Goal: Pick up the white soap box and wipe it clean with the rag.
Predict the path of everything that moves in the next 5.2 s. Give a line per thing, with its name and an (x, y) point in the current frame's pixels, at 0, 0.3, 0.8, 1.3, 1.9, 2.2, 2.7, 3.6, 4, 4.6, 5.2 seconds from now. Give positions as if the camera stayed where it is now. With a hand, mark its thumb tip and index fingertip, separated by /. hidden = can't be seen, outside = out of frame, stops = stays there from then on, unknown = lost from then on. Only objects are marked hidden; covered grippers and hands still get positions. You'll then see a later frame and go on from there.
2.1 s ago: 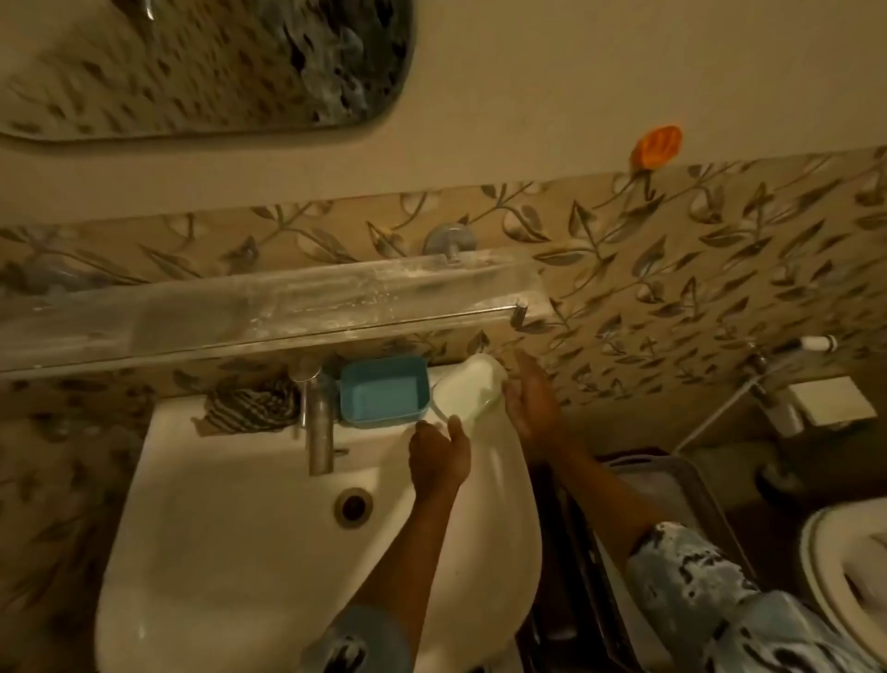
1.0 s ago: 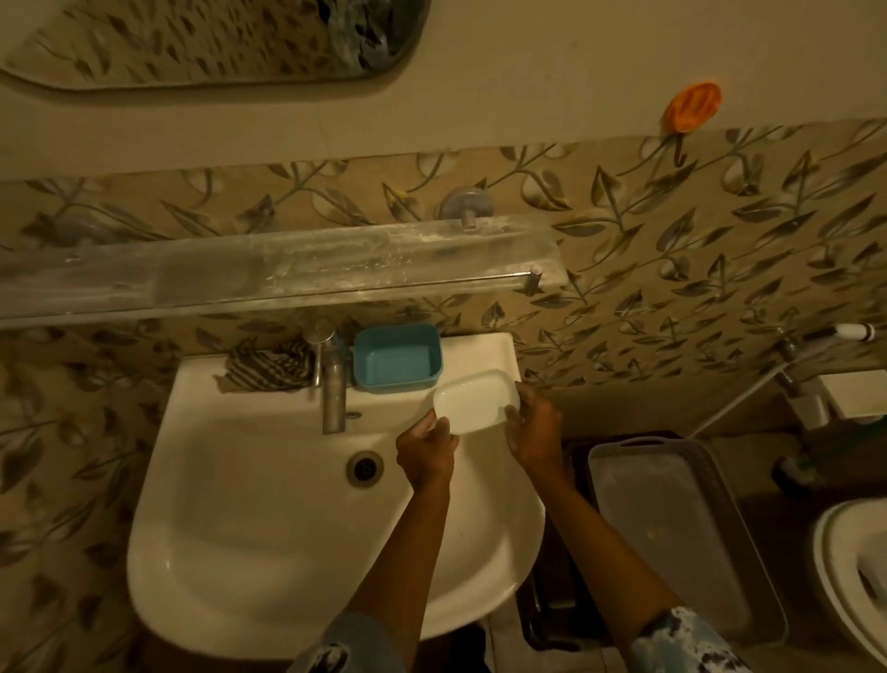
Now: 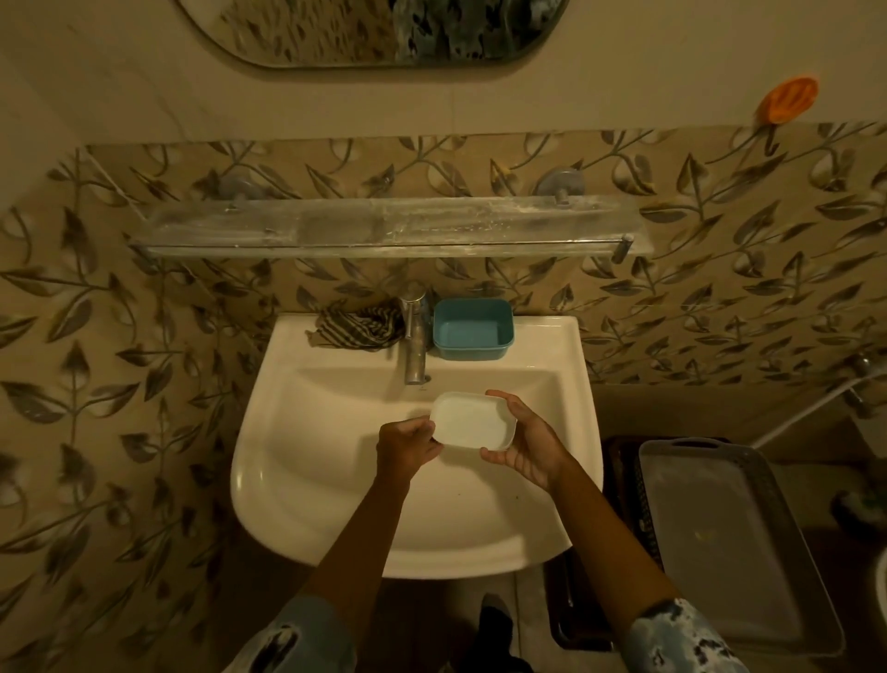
white soap box: (473, 422) (483, 413) (484, 387) (471, 346) (467, 422) (470, 424) (505, 437) (492, 404) (499, 438) (504, 441) (494, 409)
striped rag: (358, 326) (358, 326) (358, 326) (358, 326) (358, 326) (358, 326) (374, 325) (404, 396) (472, 416) (467, 412) (510, 466)
left hand: (434, 430)/(437, 426) (399, 443)/(406, 449) (385, 453)/(391, 451) (386, 451)/(391, 454) (380, 447)/(384, 447) (378, 439)/(385, 441) (383, 350)/(375, 313) (391, 374)/(388, 356) (470, 422)/(482, 399) (471, 440)/(484, 402) (504, 462)/(531, 462)
right hand: (502, 401)/(484, 400) (510, 389)/(493, 387) (501, 371)/(490, 361) (494, 360)/(477, 340) (460, 430)/(453, 411) (472, 438)/(464, 421) (536, 422)/(534, 413) (530, 390)/(501, 385) (503, 420)/(491, 410) (512, 407)/(490, 400) (518, 391)/(503, 369)

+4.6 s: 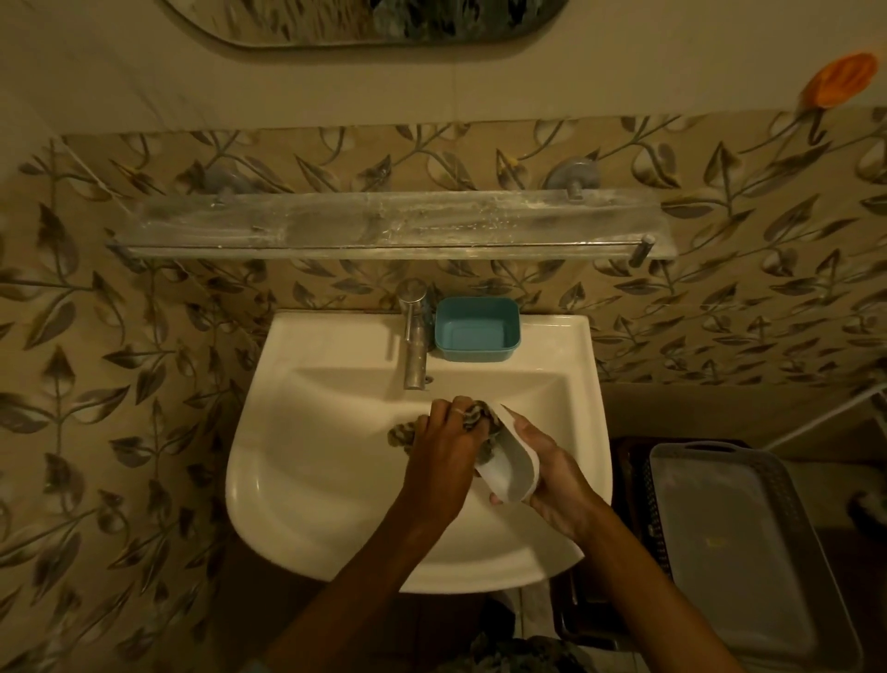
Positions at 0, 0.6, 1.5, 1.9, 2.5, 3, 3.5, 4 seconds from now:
white soap box: (507, 455) (497, 420) (500, 419) (512, 438) (516, 448) (515, 442) (495, 414) (514, 432)
striped rag: (468, 420) (515, 481) (509, 509) (490, 438) (514, 465) (489, 433) (514, 504) (498, 447)
left hand: (472, 451)/(486, 410) (506, 478)/(536, 478) (507, 468)/(535, 459) (468, 406)/(494, 402) (515, 513)/(521, 477) (477, 451)/(492, 417) (514, 445)/(533, 461) (482, 406)/(492, 404)
right hand: (516, 418)/(493, 410) (523, 401)/(507, 377) (518, 408)/(507, 377) (505, 420)/(499, 381) (519, 420)/(500, 399) (512, 403)/(487, 388) (515, 404)/(499, 377) (518, 416)/(501, 389)

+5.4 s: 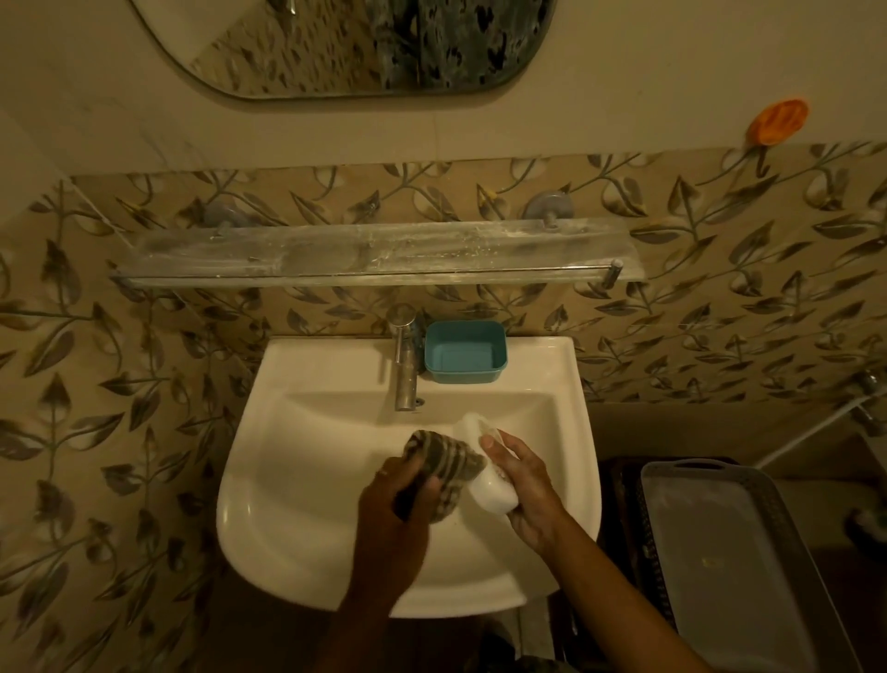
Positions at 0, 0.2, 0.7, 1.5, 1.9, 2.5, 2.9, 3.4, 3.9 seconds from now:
white soap box: (488, 468) (485, 468) (492, 468) (488, 466) (481, 471) (492, 506) (498, 495) (494, 504) (498, 490)
striped rag: (441, 468) (453, 473) (451, 448) (451, 466) (423, 427) (462, 437) (442, 442) (457, 448) (450, 453)
left hand: (434, 479)/(437, 452) (485, 503)/(462, 456) (467, 476)/(456, 432) (477, 491)/(443, 448) (434, 443)/(411, 401) (451, 459)/(456, 421) (448, 472)/(443, 432) (450, 467)/(469, 440) (450, 468)/(461, 439)
right hand: (482, 440)/(477, 431) (475, 440)/(478, 428) (489, 438)/(504, 419) (482, 438)/(495, 424) (485, 447)/(487, 414) (480, 473)/(475, 463) (488, 462)/(484, 451) (480, 452)/(480, 452) (607, 412)/(537, 395)

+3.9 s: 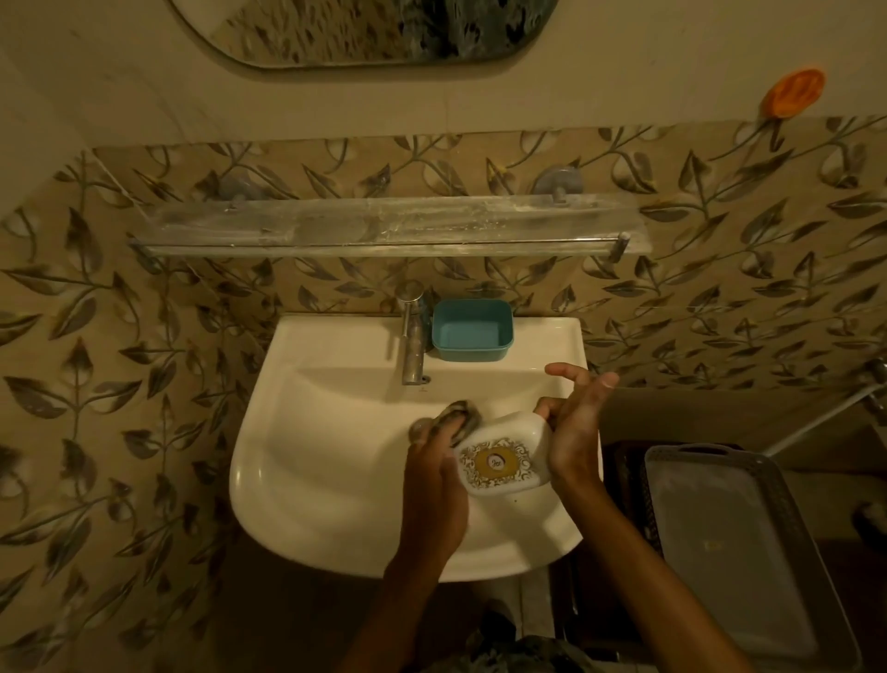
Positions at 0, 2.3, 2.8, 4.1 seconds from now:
white soap box: (500, 455) (517, 430) (513, 437) (505, 403)
striped rag: (455, 420) (481, 443) (468, 445) (475, 421)
left hand: (453, 434)/(465, 407) (510, 481)/(480, 432) (475, 496)/(484, 458) (478, 474)/(500, 436)
right hand: (608, 377)/(540, 367) (516, 392)/(468, 410) (523, 399)/(489, 400) (517, 379)/(462, 388)

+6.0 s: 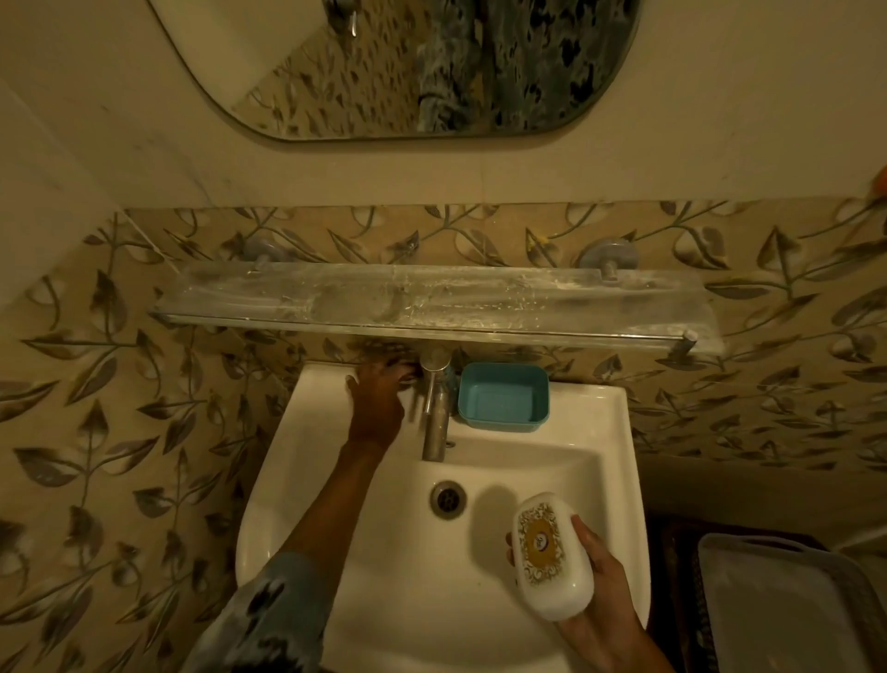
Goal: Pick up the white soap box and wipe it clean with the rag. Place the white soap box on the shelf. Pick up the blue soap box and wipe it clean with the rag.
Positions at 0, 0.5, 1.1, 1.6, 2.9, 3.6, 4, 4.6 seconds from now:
white soap box: (552, 556) (538, 555) (435, 493) (344, 312) (356, 288) stops
striped rag: (398, 366) (393, 387) (393, 387) (393, 387) (393, 387) (393, 387) (410, 387) (385, 450)
blue soap box: (503, 395) (503, 395) (503, 395) (503, 395) (503, 395) (503, 395) (504, 400) (496, 471)
left hand: (391, 395)/(408, 370) (410, 437)/(424, 428) (400, 493)/(390, 455) (298, 352)/(277, 323) (318, 309)/(311, 307) (368, 429)/(374, 405) (417, 411)/(404, 366) (384, 431)/(386, 406)
right hand: (564, 518)/(522, 511) (539, 521)/(515, 521) (397, 505)/(419, 431) (373, 351)/(391, 267) (385, 316)/(408, 279) (510, 452)/(517, 411) (512, 437)/(503, 407) (512, 464)/(495, 467)

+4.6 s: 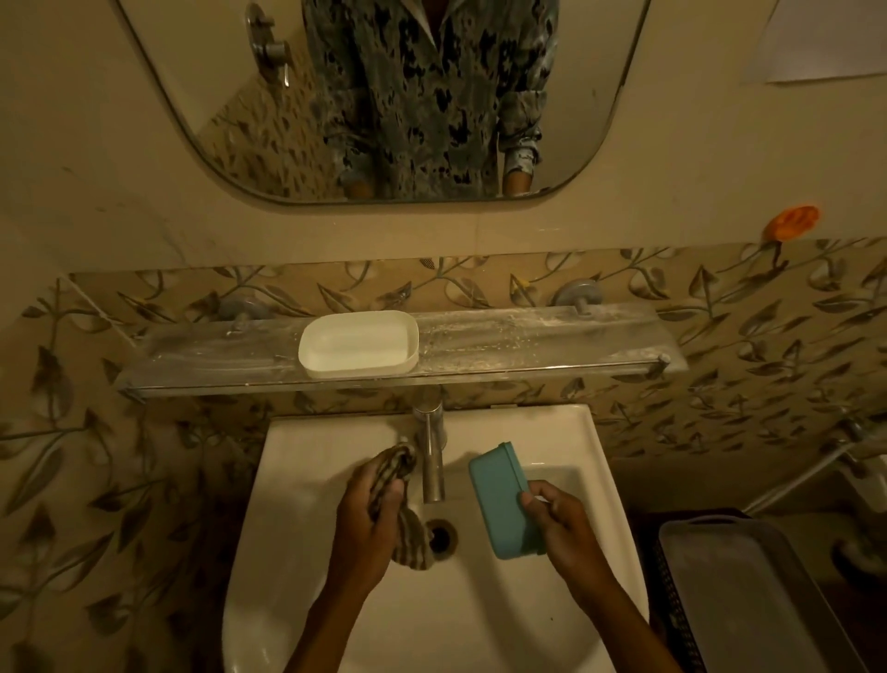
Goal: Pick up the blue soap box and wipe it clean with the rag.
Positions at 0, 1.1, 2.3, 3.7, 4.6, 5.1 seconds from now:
striped rag: (398, 500) (510, 479) (455, 507) (517, 583) (468, 618) (490, 605)
blue soap box: (506, 501) (544, 555) (534, 566) (546, 567) (559, 600) (530, 649)
left hand: (393, 481)/(389, 454) (505, 465)/(507, 430) (454, 487)/(463, 455) (584, 618)/(608, 578) (443, 542)/(458, 517) (500, 594)/(502, 560)
right hand: (521, 492)/(505, 498) (547, 518)/(517, 514) (587, 496)/(540, 537) (594, 523)/(565, 580) (630, 557)/(563, 561) (557, 565)/(552, 634)

